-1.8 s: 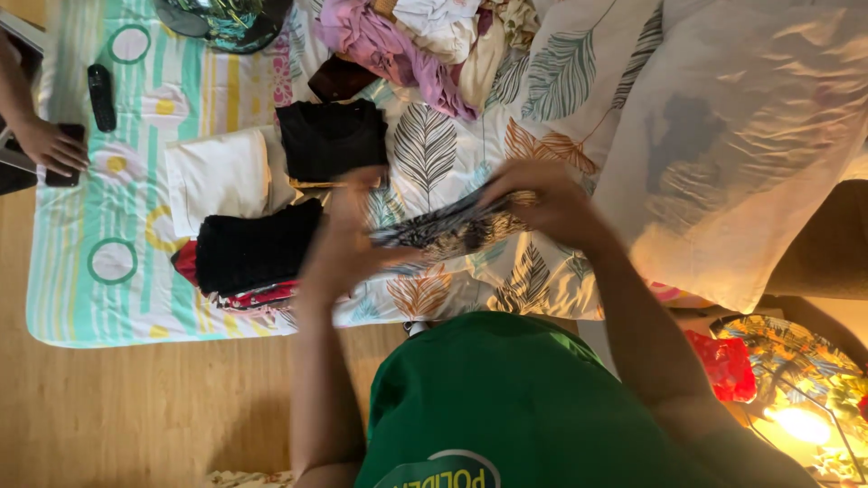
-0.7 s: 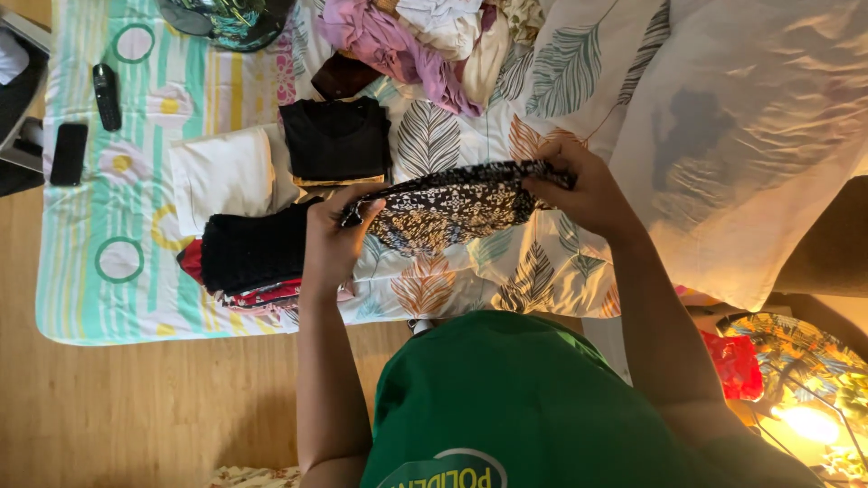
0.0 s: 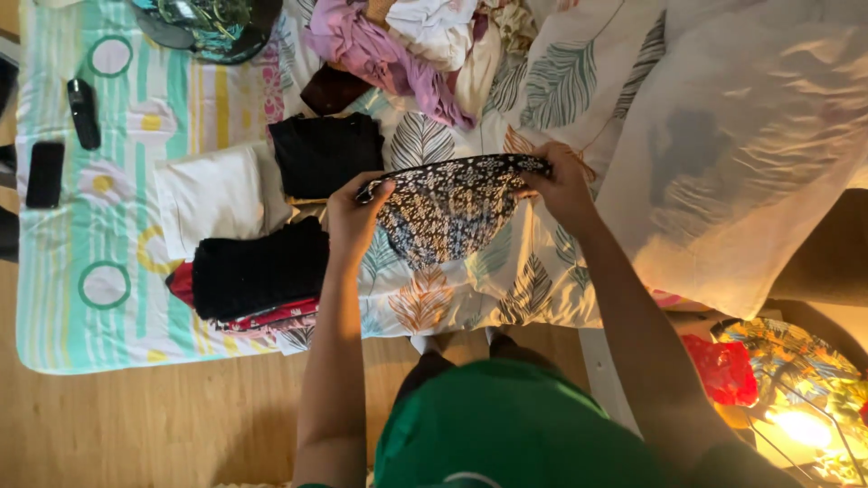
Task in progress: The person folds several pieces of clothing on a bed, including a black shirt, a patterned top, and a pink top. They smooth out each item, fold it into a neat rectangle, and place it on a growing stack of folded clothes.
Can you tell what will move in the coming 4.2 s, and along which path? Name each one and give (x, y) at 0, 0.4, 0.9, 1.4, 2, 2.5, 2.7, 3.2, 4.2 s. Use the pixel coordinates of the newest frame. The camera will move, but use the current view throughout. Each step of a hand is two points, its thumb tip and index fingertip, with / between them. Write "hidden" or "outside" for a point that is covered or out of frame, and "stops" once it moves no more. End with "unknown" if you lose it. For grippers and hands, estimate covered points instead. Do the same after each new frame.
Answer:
black and white patterned top: (452, 206) (448, 195) (441, 235) (438, 207) (444, 218) (446, 227) (444, 228) (440, 212) (350, 159)
left hand: (391, 183)/(387, 179) (383, 246)/(394, 239) (383, 292)/(395, 280) (398, 197)/(399, 186) (439, 220)/(435, 203) (441, 228)/(434, 211) (438, 229)/(431, 210) (418, 226)/(390, 223) (321, 178)/(317, 179)
right hand: (522, 178)/(526, 165) (525, 245)/(513, 242) (487, 294)/(489, 281) (483, 200)/(487, 199) (444, 217)/(447, 200) (445, 226)/(452, 211) (444, 228)/(450, 211) (476, 244)/(489, 221) (389, 167)/(401, 151)

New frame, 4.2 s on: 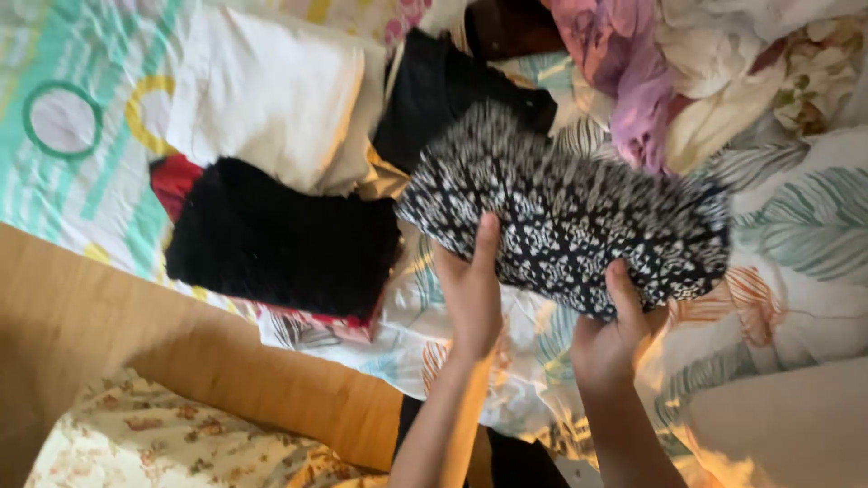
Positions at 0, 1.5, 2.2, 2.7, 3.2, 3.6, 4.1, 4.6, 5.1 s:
black and white patterned top: (563, 217) (478, 87) (498, 94) (476, 122) stops
pink top: (621, 70) (621, 70) (610, 48) (537, 127) (603, 228) (577, 277) (609, 289) (680, 334) (642, 367)
left hand: (488, 216)/(474, 200) (489, 59)/(481, 20) (497, 88)/(489, 50) (612, 244)/(596, 219) (658, 376)/(679, 361) (570, 385)/(565, 348) outside outside outside
right hand: (613, 264)/(645, 239) (493, 75)/(520, 53) (659, 143)/(667, 145) (614, 307)/(628, 303) (702, 306)/(675, 285) (672, 371)/(642, 339) outside outside unknown

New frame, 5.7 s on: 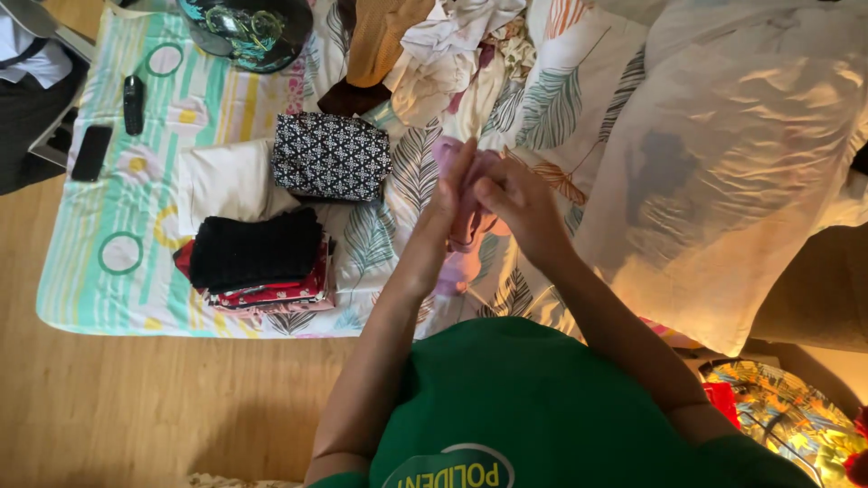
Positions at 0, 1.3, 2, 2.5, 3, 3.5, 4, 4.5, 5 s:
pink top: (464, 203) (424, 195) (435, 199) (459, 196) (488, 180) (490, 201) (438, 218) (458, 208) (443, 211)
left hand: (449, 179)/(462, 150) (417, 178)/(354, 103) (407, 166)/(398, 146) (426, 264)/(417, 270) (451, 208)/(409, 164) (417, 200)/(418, 198) (394, 168)/(395, 167) (389, 182)/(441, 209) (379, 181)/(386, 176)
right hand: (482, 187)/(470, 174) (463, 170)/(455, 166) (483, 199)/(477, 190) (494, 139)/(476, 153) (557, 126)/(511, 128) (545, 180)/(552, 142) (460, 219)/(460, 189) (475, 215)/(474, 181) (508, 206)/(508, 184)

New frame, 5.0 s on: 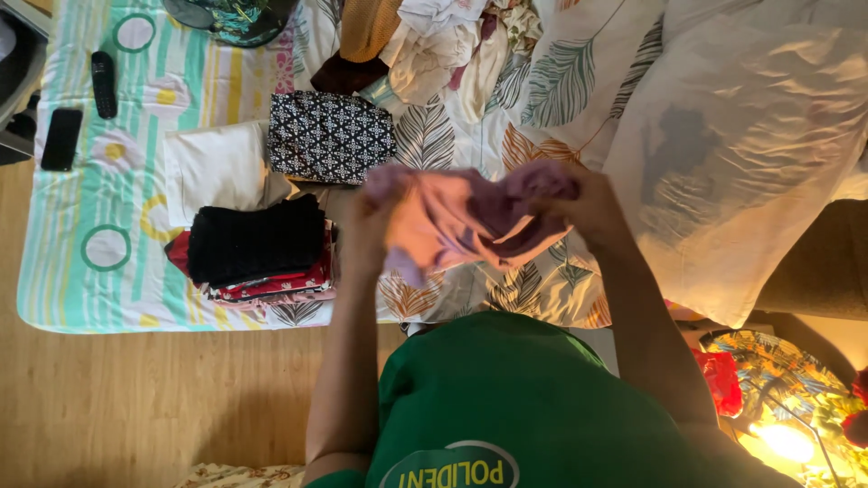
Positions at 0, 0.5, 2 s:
pink top: (468, 214) (450, 184) (442, 192)
left hand: (402, 186)/(408, 179) (297, 175)/(303, 173) (289, 160)/(268, 153)
right hand: (535, 207)/(534, 183) (636, 142)/(621, 157) (609, 181)/(611, 148)

